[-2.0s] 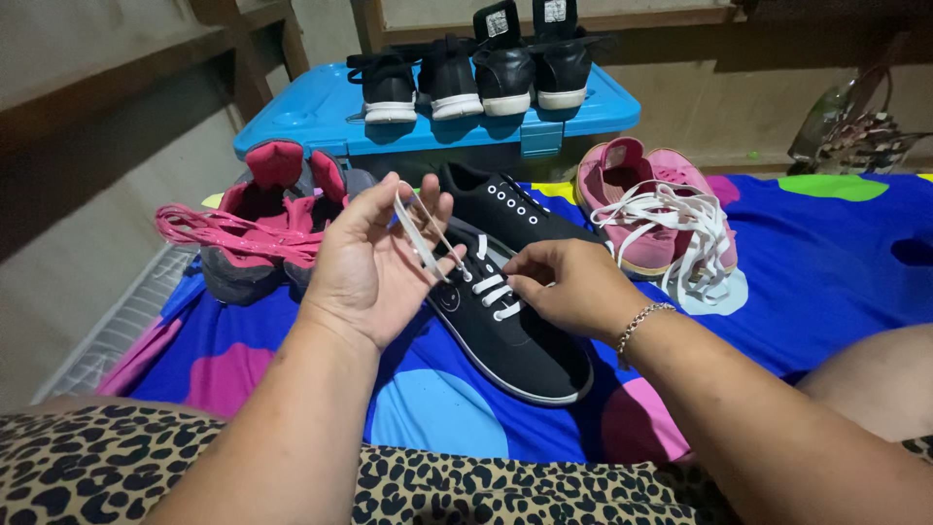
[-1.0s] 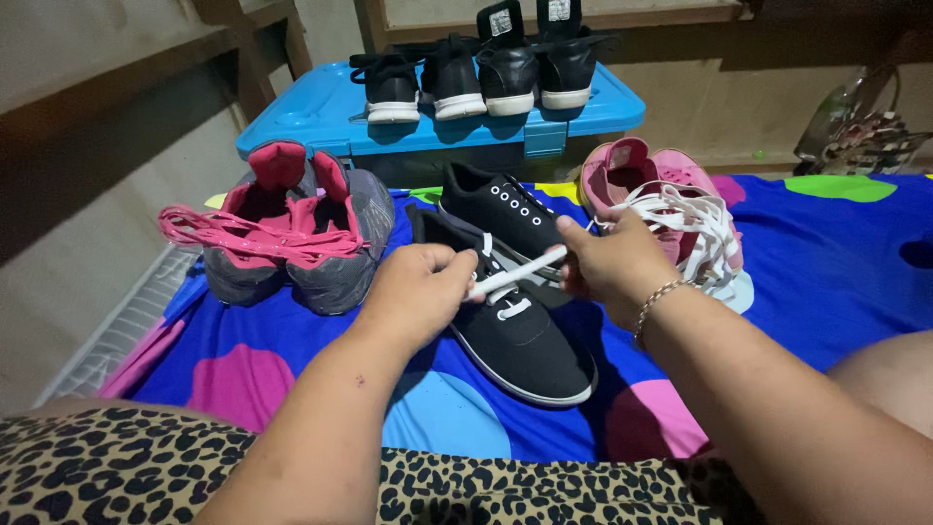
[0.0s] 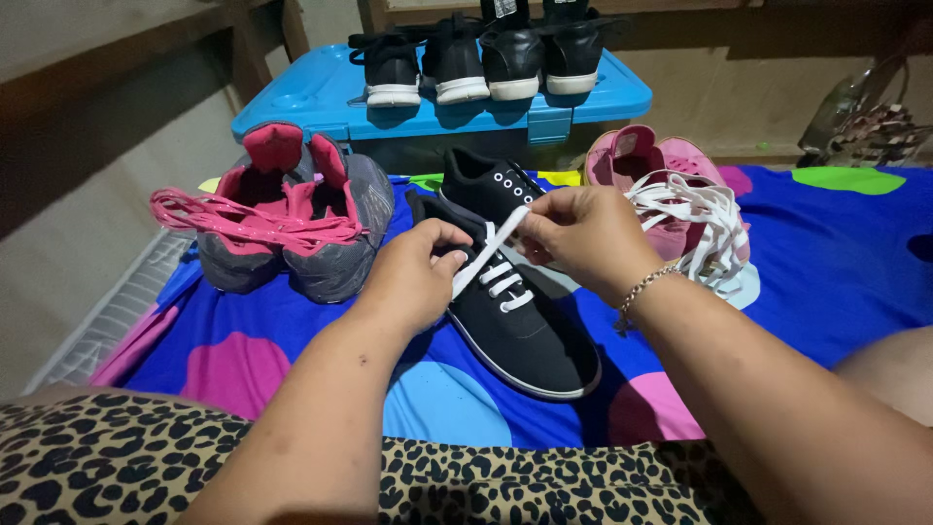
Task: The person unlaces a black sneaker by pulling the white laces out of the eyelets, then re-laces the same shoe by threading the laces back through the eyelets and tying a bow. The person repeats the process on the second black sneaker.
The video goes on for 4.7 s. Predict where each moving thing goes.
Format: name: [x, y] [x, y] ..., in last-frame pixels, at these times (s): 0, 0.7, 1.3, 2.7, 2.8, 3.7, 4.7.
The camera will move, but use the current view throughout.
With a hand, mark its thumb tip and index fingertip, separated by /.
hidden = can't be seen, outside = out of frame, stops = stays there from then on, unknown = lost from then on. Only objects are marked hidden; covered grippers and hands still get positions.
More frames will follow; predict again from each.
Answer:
left hand: [464, 257]/[465, 246] [478, 250]/[478, 255] [474, 252]/[463, 253] [458, 269]/[442, 224] [457, 267]/[442, 224] [400, 230]/[413, 222] [301, 203]/[335, 217]
right hand: [519, 219]/[518, 229] [522, 242]/[520, 236] [493, 263]/[494, 253] [484, 258]/[486, 247] [483, 264]/[481, 254] [477, 244]/[472, 260] [504, 242]/[492, 228]

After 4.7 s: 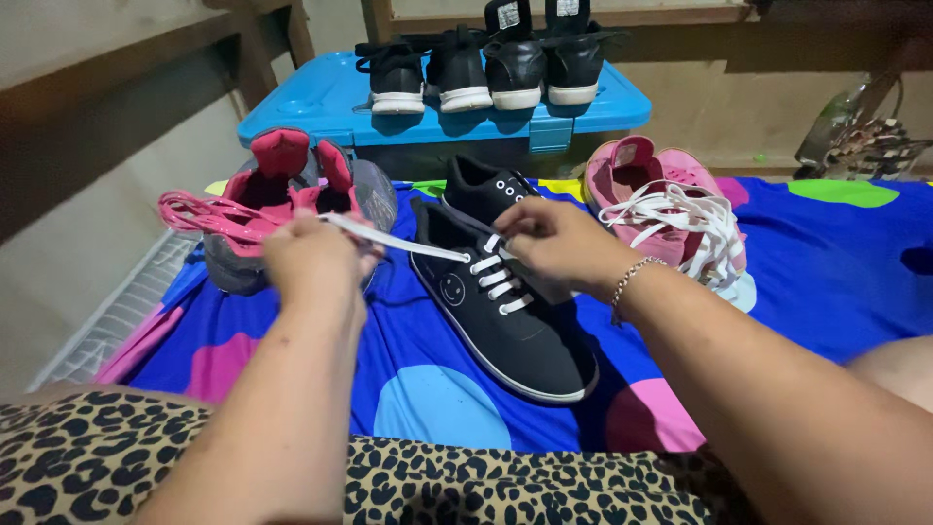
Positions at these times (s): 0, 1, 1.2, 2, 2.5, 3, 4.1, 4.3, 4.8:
left hand: [304, 204]/[338, 219] [426, 167]/[432, 156] [432, 162]/[441, 154] [432, 175]/[439, 171] [453, 175]/[470, 187] [432, 174]/[452, 176] [430, 179]/[442, 181] [420, 168]/[426, 159] [423, 137]/[421, 129]
right hand: [504, 246]/[493, 232] [458, 170]/[449, 179] [454, 187]/[457, 202] [454, 194]/[452, 207] [460, 196]/[468, 214] [523, 325]/[523, 300] [508, 335]/[522, 323] [524, 349]/[530, 339] [511, 321]/[507, 307]

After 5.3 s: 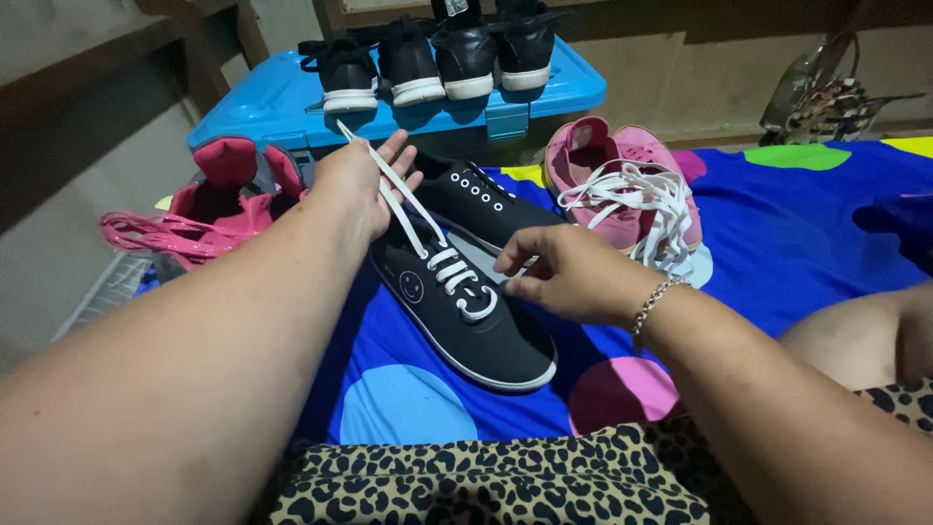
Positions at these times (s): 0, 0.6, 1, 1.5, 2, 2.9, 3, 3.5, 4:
black sneaker with smiley face: [462, 306] [462, 306] [462, 306] [458, 320] [447, 338] [454, 319] [454, 315] stops
white shoelace: [442, 258] [442, 261] [435, 260] [436, 263] [422, 278] [443, 251] stops
left hand: [361, 144]/[370, 140] [366, 137]/[375, 132] [365, 137]/[376, 133] [368, 145]/[374, 135] [374, 155]/[384, 150] [420, 112]/[444, 110] [418, 116]/[439, 111] [402, 237]/[388, 210] [440, 273]/[436, 248]
right hand: [503, 291]/[499, 277] [499, 284]/[497, 276] [458, 305]/[462, 284] [451, 317]/[462, 300] [436, 314]/[460, 306] [450, 306]/[456, 296] [446, 310]/[455, 295] [445, 289]/[458, 289] [451, 276]/[453, 285]

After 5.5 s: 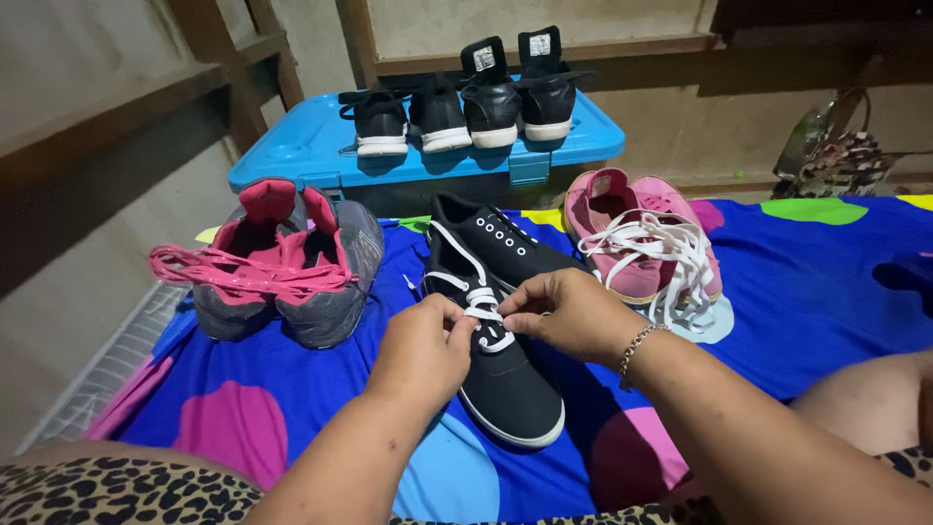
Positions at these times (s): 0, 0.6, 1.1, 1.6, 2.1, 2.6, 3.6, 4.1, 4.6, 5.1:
left hand: [474, 319]/[461, 319] [476, 330]/[458, 334] [476, 330]/[456, 337] [492, 340]/[470, 378] [487, 339]/[470, 365] [482, 338]/[471, 359] [482, 359]/[471, 344] [488, 352]/[484, 346] [446, 297]/[449, 275] [433, 294]/[445, 293]
right hand: [508, 325]/[501, 317] [502, 328]/[503, 321] [505, 329]/[505, 323] [476, 283]/[484, 282] [478, 272]/[483, 277] [484, 261]/[489, 269] [504, 344]/[509, 339] [512, 355]/[514, 335] [523, 289]/[491, 271] [497, 287]/[487, 291]

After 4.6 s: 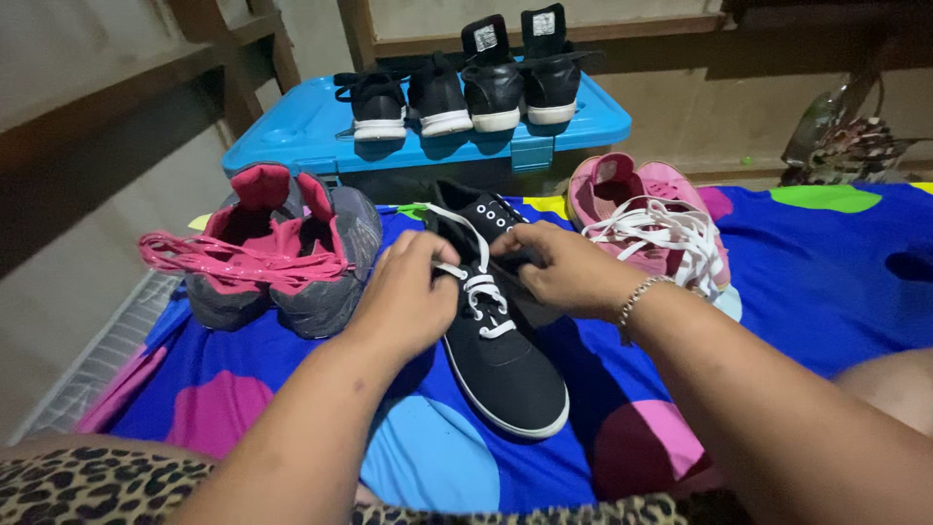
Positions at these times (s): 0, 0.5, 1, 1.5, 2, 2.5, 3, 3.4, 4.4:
black sneaker with smiley face: [494, 332] [492, 349] [500, 342] [509, 348] [509, 347] [507, 355] [505, 358] [507, 356] [497, 366]
white shoelace: [481, 289] [481, 289] [481, 289] [481, 289] [481, 289] [481, 289] [481, 289] [481, 289] [496, 313]
left hand: [447, 284]/[450, 262] [433, 281]/[446, 280] [493, 276]/[484, 289] [500, 346]/[477, 327] [490, 304]/[481, 316] [510, 313]/[499, 319] [477, 372]/[485, 361] [487, 375]/[495, 359] [500, 314]/[489, 328]
right hand: [526, 276]/[493, 257] [500, 274]/[489, 278] [494, 270]/[478, 277] [492, 270]/[495, 284] [497, 271]/[494, 283] [485, 280]/[479, 287] [484, 281]/[478, 284] [487, 283]/[482, 286] [514, 370]/[517, 360]

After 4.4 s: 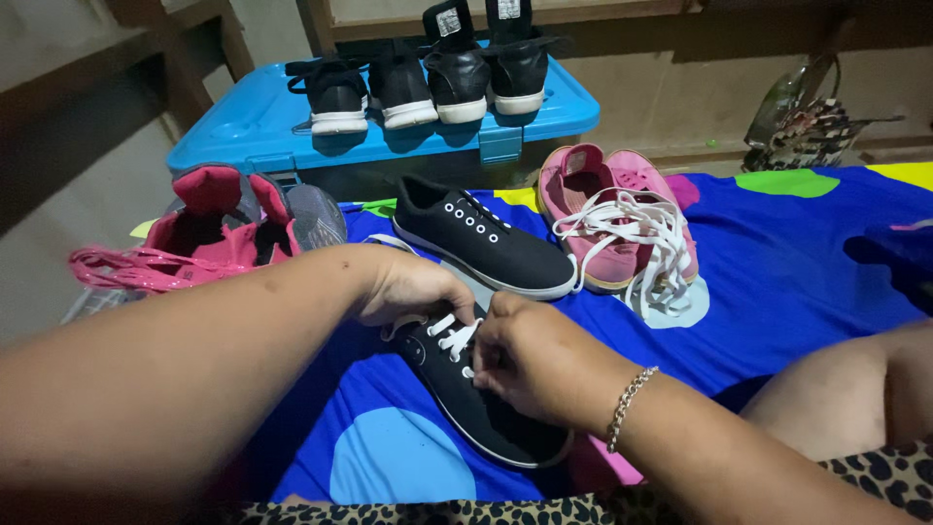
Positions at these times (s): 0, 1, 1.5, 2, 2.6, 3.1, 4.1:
black sneaker with smiley face: [469, 376] [462, 377] [460, 359] [473, 328] [475, 332] stops
white shoelace: [456, 338] [451, 339] [459, 327] [465, 302] [480, 317] stops
left hand: [471, 320]/[461, 336] [460, 310]/[466, 324] [441, 317]/[455, 332] [444, 311]/[466, 309] [475, 327]/[475, 326] [477, 317]/[466, 327] [485, 322]/[459, 331]
right hand: [486, 381]/[489, 371] [470, 399]/[473, 359] [484, 379]/[486, 369] [511, 329]/[502, 307] [507, 323]/[529, 334] [508, 336]/[526, 347] [499, 340]/[507, 355]

